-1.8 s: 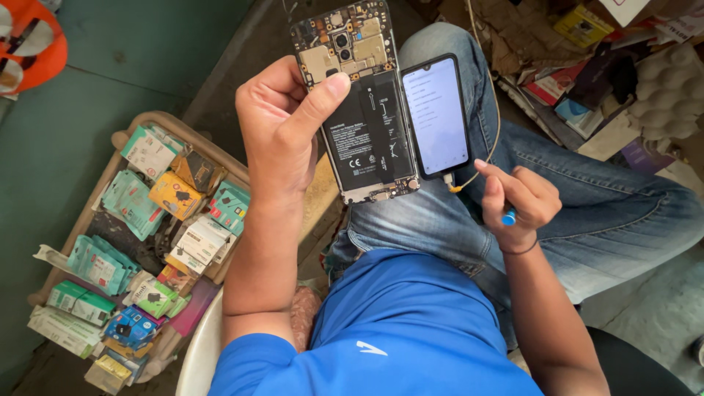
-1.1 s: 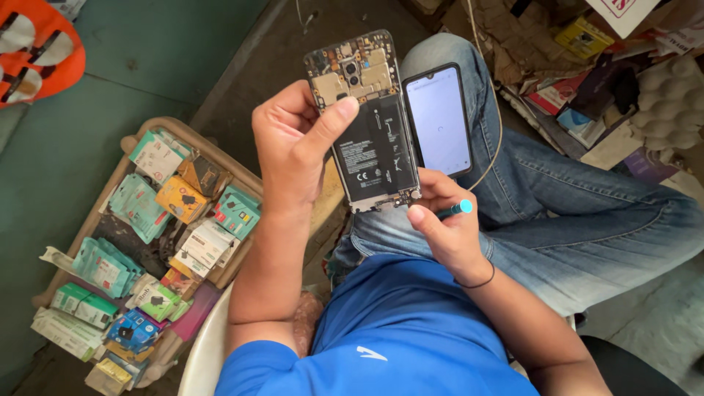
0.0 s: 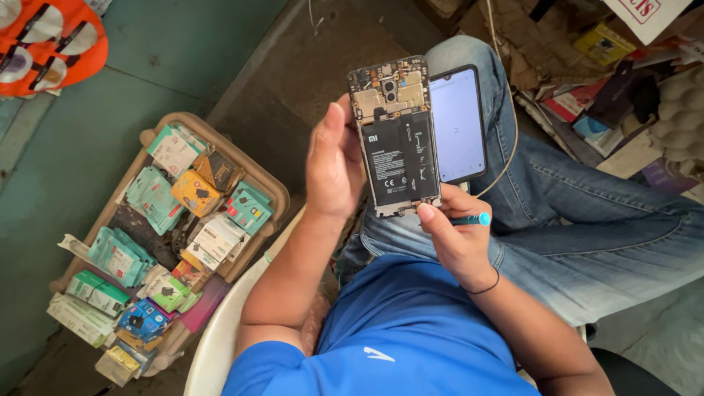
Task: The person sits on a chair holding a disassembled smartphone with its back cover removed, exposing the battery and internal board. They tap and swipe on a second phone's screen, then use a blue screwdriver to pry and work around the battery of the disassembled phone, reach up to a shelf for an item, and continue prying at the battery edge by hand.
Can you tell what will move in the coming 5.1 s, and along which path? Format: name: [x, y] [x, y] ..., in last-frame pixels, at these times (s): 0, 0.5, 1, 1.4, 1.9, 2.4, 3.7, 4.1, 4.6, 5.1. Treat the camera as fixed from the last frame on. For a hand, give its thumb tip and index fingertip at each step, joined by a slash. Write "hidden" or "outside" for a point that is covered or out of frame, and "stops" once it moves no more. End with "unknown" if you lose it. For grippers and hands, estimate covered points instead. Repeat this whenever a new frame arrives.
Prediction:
disassembled smartphone with exposed battery: [395, 135] [395, 138] [392, 135] [392, 135] [384, 138] [386, 142] [385, 118] stops
blue screwdriver: [466, 220] [472, 230] [477, 234] [479, 233] [507, 230] [481, 296] [482, 250] [497, 250] [493, 238] [496, 237]
left hand: [330, 109]/[376, 99] [314, 101]/[421, 107] [305, 101]/[422, 109] [306, 101]/[421, 109] [305, 97]/[412, 107] [307, 106]/[406, 114] [307, 93]/[410, 99] [305, 90]/[407, 101] unknown
right hand: [424, 209]/[418, 187] [425, 224]/[420, 193] [434, 225]/[423, 193] [437, 223]/[423, 193] [495, 214]/[465, 202] [437, 242]/[433, 243] [434, 219]/[424, 217] [445, 226]/[440, 220] [446, 214]/[439, 210] [450, 217]/[440, 209]

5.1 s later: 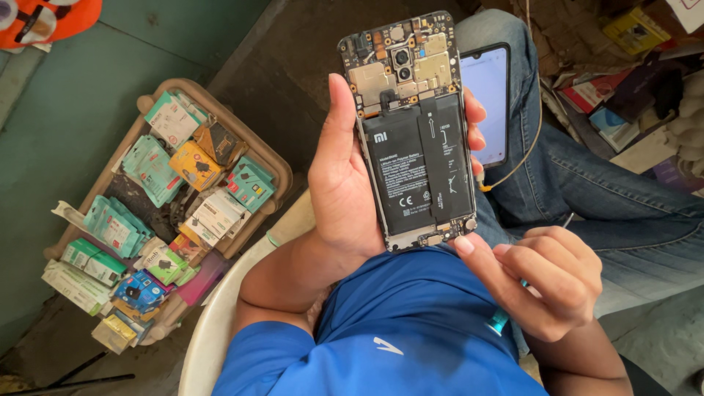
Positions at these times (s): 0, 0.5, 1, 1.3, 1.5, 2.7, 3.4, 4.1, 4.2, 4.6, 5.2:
disassembled smartphone with exposed battery: [410, 132] [417, 136] [419, 170] [421, 165] [422, 170] [428, 143] [430, 139] [444, 172] [446, 174] [444, 160] [454, 202]
blue screwdriver: [524, 283] [546, 307] [543, 338] [550, 339] [554, 344] [576, 293] [632, 267] [529, 355] [526, 356] [521, 344] [582, 323]
left hand: [326, 78]/[446, 112] [325, 78]/[456, 115] [324, 106]/[463, 151] [327, 103]/[466, 148] [330, 101]/[470, 153] [336, 78]/[471, 132] [344, 68]/[471, 114] [359, 95]/[483, 147] [360, 104]/[484, 152] [355, 94]/[484, 145] [380, 132]/[494, 182]
right hand: [472, 246]/[463, 241] [487, 262]/[474, 253] [501, 282]/[469, 285] [482, 283]/[479, 284] [474, 284]/[481, 283] [471, 263]/[497, 252] outside/[636, 249] [474, 296]/[480, 330] [473, 298]/[480, 331] [479, 287]/[488, 321] [473, 308]/[528, 293]

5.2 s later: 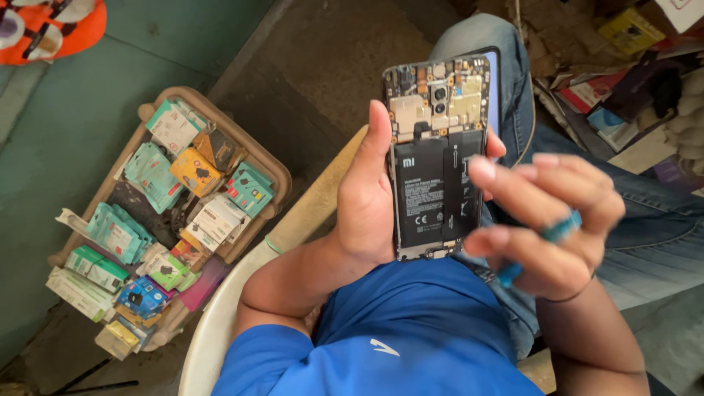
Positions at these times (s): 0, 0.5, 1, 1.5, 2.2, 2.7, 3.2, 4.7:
disassembled smartphone with exposed battery: [433, 157] [441, 163] [424, 148] [408, 136] [407, 141] [419, 146] [435, 150] [439, 161]
blue screwdriver: [547, 240] [527, 200] [494, 176] [553, 200] [487, 203] [507, 199] [495, 219] [483, 227]
left hand: [364, 103]/[464, 134] [373, 117]/[463, 138] [360, 100]/[454, 114] [341, 78]/[448, 106] [346, 81]/[443, 100] [355, 85]/[463, 113] [372, 92]/[468, 125] [375, 111]/[471, 138]
right hand: [457, 244]/[502, 224] [453, 213]/[490, 194] [433, 204]/[463, 176] [508, 233]/[510, 198] [474, 198]/[485, 169] [479, 182]/[503, 185] [484, 198]/[493, 185] [469, 197]/[481, 189]

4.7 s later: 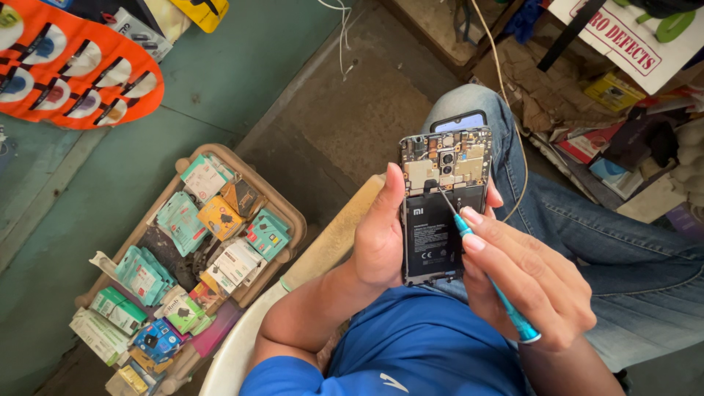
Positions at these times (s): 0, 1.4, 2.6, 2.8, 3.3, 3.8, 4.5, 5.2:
blue screwdriver: [484, 264] [490, 270] [497, 269] [498, 270] [499, 271] [496, 271] [491, 268] [491, 267]
right hand: [469, 237]/[478, 228] [474, 248]/[485, 235] [481, 244]/[493, 234] [482, 243]/[493, 233] [481, 246]/[492, 237] [480, 245]/[490, 236] [476, 243]/[485, 231] [484, 246]/[489, 236]

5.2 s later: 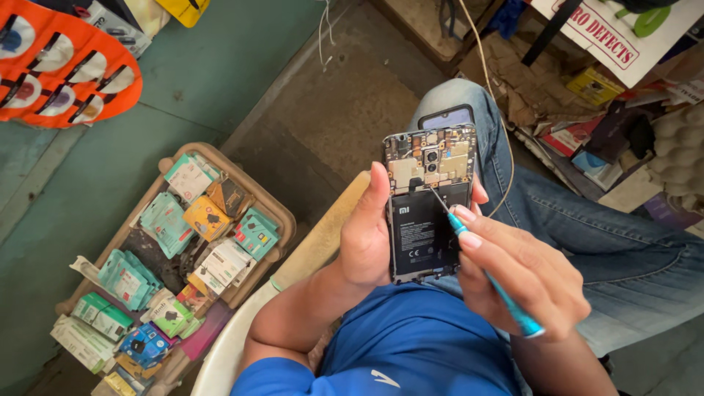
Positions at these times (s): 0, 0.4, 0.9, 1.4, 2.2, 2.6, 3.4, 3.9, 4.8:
disassembled smartphone with exposed battery: [428, 202] [436, 206] [442, 211] stops
blue screwdriver: [481, 261] [555, 263] [540, 264] [535, 266] stops
left hand: [366, 161]/[457, 185] [375, 163]/[465, 182] [391, 178]/[462, 181] stops
right hand: [473, 240]/[478, 230] [515, 235]/[555, 224] [490, 227]/[522, 218] [482, 226]/[512, 216] stops

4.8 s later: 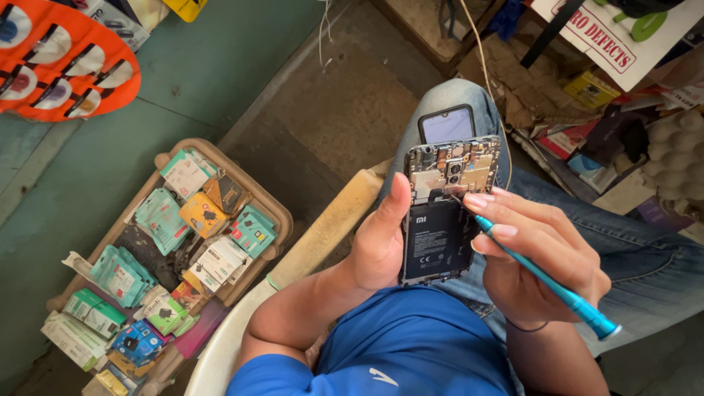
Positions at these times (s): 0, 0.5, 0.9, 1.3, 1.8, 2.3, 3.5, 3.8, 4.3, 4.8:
disassembled smartphone with exposed battery: [445, 210] [444, 210] [445, 210] [447, 211] [447, 210] [448, 209] [425, 207] [405, 197] [407, 194] [409, 191]
blue screwdriver: [531, 266] [526, 270] [526, 270] [526, 269] [527, 269] [526, 268] [499, 270] [463, 241] [464, 227] [535, 209]
left hand: [394, 177]/[464, 183] [393, 178]/[463, 184] [394, 178]/[464, 182] [395, 179]/[464, 183] [395, 178]/[463, 182] [396, 177]/[468, 181] [376, 171]/[445, 176] [361, 155]/[431, 161] [366, 146]/[431, 153] [367, 135]/[447, 165]
right hand: [478, 226]/[512, 218] [473, 227]/[506, 220] [473, 229]/[506, 220] [472, 231]/[506, 221] [474, 231]/[504, 221] [470, 236]/[507, 222] [437, 226]/[466, 221] [417, 216]/[442, 209] [422, 205]/[444, 197] [519, 207]/[515, 192]

